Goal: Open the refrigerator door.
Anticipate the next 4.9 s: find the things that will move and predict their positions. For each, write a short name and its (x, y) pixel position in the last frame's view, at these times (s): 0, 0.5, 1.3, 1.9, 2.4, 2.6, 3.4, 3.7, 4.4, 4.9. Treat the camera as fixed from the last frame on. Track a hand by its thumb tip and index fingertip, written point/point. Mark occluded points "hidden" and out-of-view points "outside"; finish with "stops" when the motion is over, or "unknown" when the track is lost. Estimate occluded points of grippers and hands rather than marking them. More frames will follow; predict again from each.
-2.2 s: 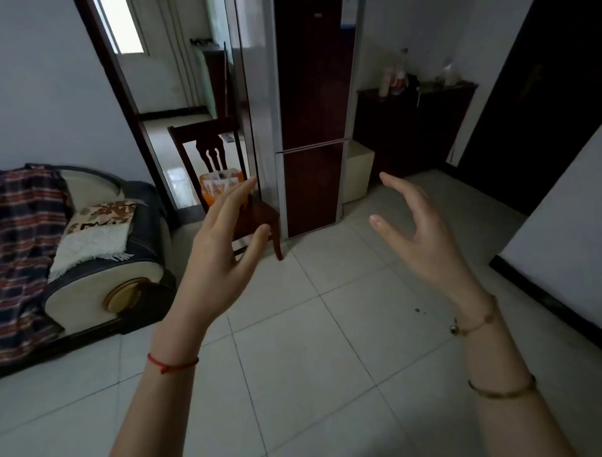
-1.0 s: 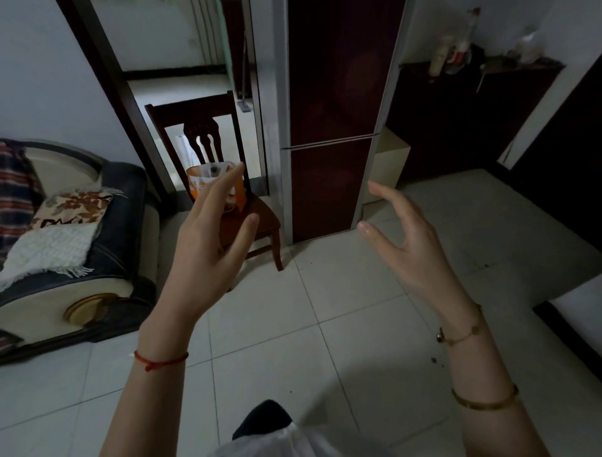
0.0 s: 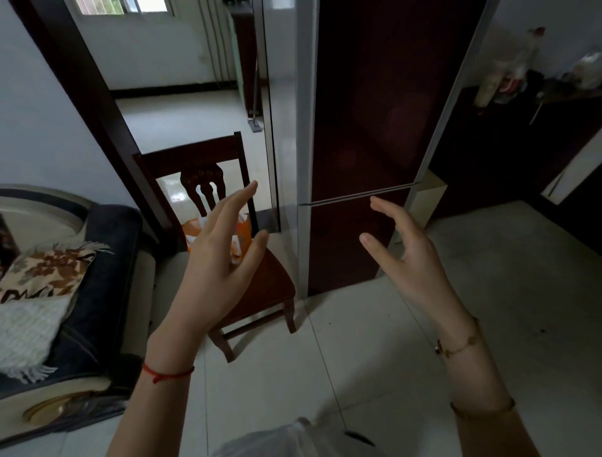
maroon upper refrigerator door: (384, 94) (384, 94) (384, 94) (378, 58) (387, 60) (386, 69) (444, 92) (468, 89) (532, 74) (558, 69)
left hand: (266, 231)/(254, 185) (274, 176)/(268, 145) (309, 95)/(296, 71) (300, 87)/(294, 69) (311, 94)/(307, 82) (327, 101)/(323, 91) (392, 104)/(406, 91) (429, 121)/(443, 98) (520, 134)/(549, 121) (587, 133)/outside
right hand: (362, 236)/(371, 198) (338, 187)/(344, 161) (327, 100)/(330, 71) (311, 94)/(315, 61) (319, 90)/(328, 61) (330, 96)/(344, 67) (420, 119)/(456, 99) (471, 127)/(515, 101) outside outside

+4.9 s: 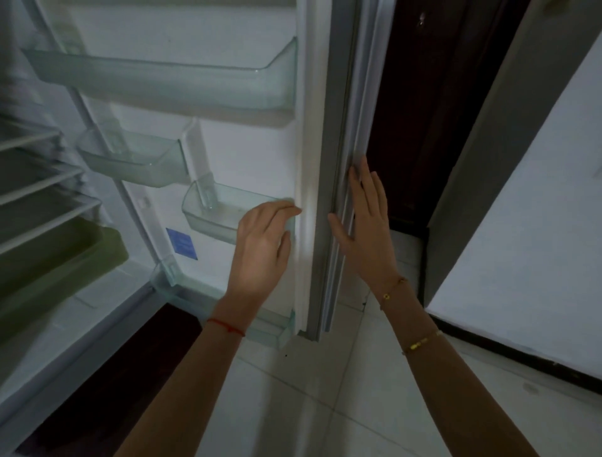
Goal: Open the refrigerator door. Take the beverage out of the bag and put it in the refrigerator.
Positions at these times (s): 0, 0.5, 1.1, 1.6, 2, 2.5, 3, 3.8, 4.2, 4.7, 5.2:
maroon upper refrigerator door: (221, 155) (231, 128) (234, 121) (230, 114) (235, 116) (245, 118) (281, 115) (311, 124) stops
left hand: (280, 232)/(296, 211) (315, 193)/(320, 177) (321, 171)/(318, 151) (323, 155)/(312, 137) (316, 153)/(303, 132) (316, 156)/(299, 132) (315, 165)/(292, 141) (258, 255)/(216, 227) (161, 433)/(57, 431) unknown
right hand: (331, 209)/(357, 170) (341, 175)/(364, 143) (334, 148)/(352, 122) (327, 137)/(339, 110) (321, 132)/(330, 104) (321, 134)/(329, 107) (336, 127)/(343, 101) (284, 203)/(268, 164) (214, 307)/(179, 260) outside outside

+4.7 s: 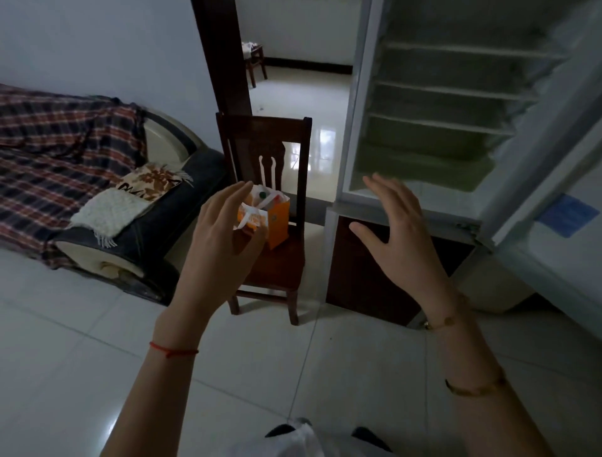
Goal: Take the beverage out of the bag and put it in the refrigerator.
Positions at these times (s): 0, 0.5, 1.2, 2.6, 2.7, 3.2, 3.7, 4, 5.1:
orange and white tote bag: (265, 217) (265, 217) (265, 217) (252, 193) (254, 197) (258, 205) (252, 189) (253, 184) (271, 191)
blue soda can: hidden hidden hidden (256, 200) (256, 200) (256, 200) (253, 189) (250, 184) (268, 181)
green-capped clear bottle: (262, 198) (262, 198) (262, 198) (262, 198) (262, 198) (259, 192) (254, 185) (254, 179) (288, 183)
left hand: (265, 231)/(249, 184) (216, 210)/(202, 176) (211, 169)/(203, 153) (228, 196)/(223, 201) (231, 198)/(226, 203) (238, 208)/(234, 216) (237, 179)/(238, 181) (240, 176)/(245, 178) (274, 141)/(279, 145)
right hand: (352, 223)/(366, 178) (289, 200)/(297, 168) (262, 155)/(264, 137) (257, 191)/(255, 188) (258, 195)/(257, 192) (262, 199)/(266, 203) (263, 185)/(265, 190) (273, 177)/(271, 179) (311, 190)/(301, 195)

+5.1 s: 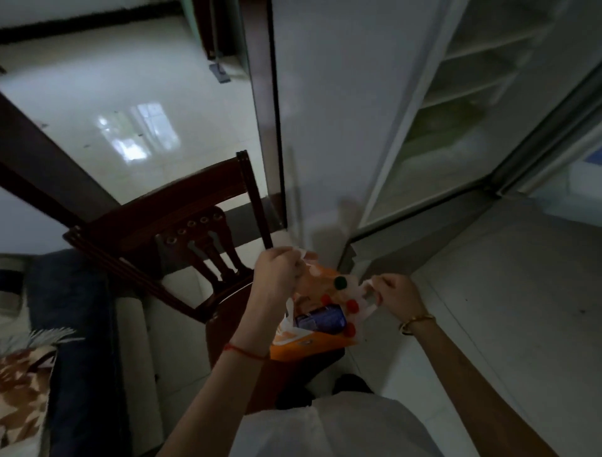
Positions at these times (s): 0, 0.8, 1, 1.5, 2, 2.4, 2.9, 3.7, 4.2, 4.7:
orange and white tote bag: (315, 316) (512, 328) (570, 330) outside outside outside outside outside outside outside
blue soda can: (322, 319) (450, 326) (480, 329) (566, 299) outside outside outside outside outside outside
green-capped clear bottle: (331, 289) (503, 301) (557, 303) outside outside outside outside outside outside outside
left hand: (294, 257)/(313, 260) (500, 238)/(516, 243) (553, 239)/(566, 243) outside outside outside outside outside outside outside
right hand: (375, 279)/(375, 299) (471, 329)/(463, 311) (503, 342)/(482, 313) (594, 306)/(587, 278) outside outside outside outside outside (586, 242)/(574, 245)

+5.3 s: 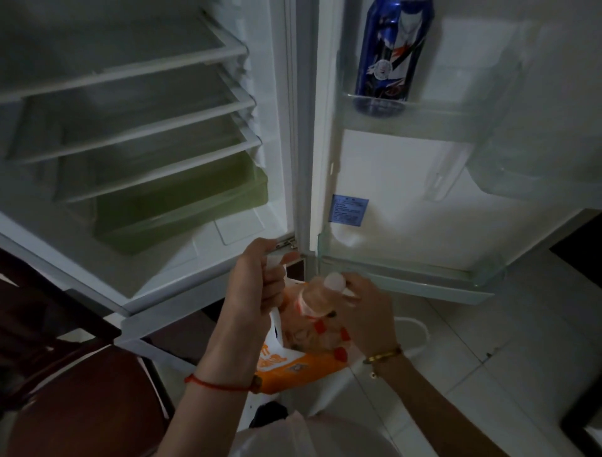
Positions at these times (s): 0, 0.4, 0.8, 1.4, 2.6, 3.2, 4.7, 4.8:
orange and white tote bag: (301, 344) (288, 330) (288, 337) (302, 334) (315, 393) (298, 347) (354, 349) (359, 352)
white-capped clear bottle: (317, 298) (359, 234) (350, 228) (343, 233) stops
red-capped bottle with red, white and blue label: hidden hidden hidden hidden (326, 336) (397, 245) (371, 243) (371, 243)
green-capped clear bottle: (310, 310) (300, 304) (306, 313) (320, 308) hidden (314, 335) (344, 325) (344, 324)
left hand: (275, 245)/(300, 254) (267, 240)/(287, 253) (258, 241)/(281, 252) (273, 246)/(296, 254) (277, 270)/(300, 270) (292, 231)/(314, 242) (333, 241)/(356, 258) (337, 244)/(364, 266)
right hand: (326, 287)/(331, 284) (381, 208)/(385, 195) (358, 205)/(364, 196) (345, 213)/(354, 207) (330, 326)/(342, 332) (414, 209)/(426, 211) (350, 314)/(364, 333) (348, 312)/(358, 327)

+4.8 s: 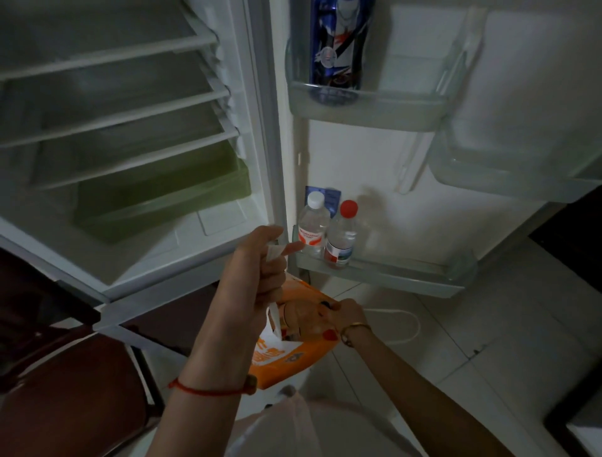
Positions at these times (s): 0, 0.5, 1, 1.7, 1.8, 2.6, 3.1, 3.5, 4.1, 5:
orange and white tote bag: (293, 335) (284, 340) (301, 326) (331, 337) (339, 337) (372, 362) (357, 368) (350, 349) (299, 343) (331, 326)
green-capped clear bottle: (314, 314) (302, 313) (365, 261) (375, 241) stops
red-capped bottle with red label: hidden hidden hidden hidden hidden (353, 334) (345, 335) (364, 312) (422, 239) (407, 243)
left hand: (282, 231)/(302, 251) (255, 237)/(278, 237) (289, 227)/(317, 239) (304, 239)/(334, 253) (313, 241)/(343, 254) (343, 256)/(370, 268) (312, 263)/(335, 264) (319, 254)/(346, 260) (286, 244)/(308, 253) (322, 234)/(345, 245)
right hand: (320, 303)/(330, 318) (313, 305)/(313, 305) (379, 235)/(394, 227) (378, 220)/(390, 215) (376, 221)/(390, 216) (359, 341)/(359, 329) (348, 346)/(354, 336) (361, 303)/(368, 297) (431, 218)/(446, 215) (394, 240)/(405, 242)

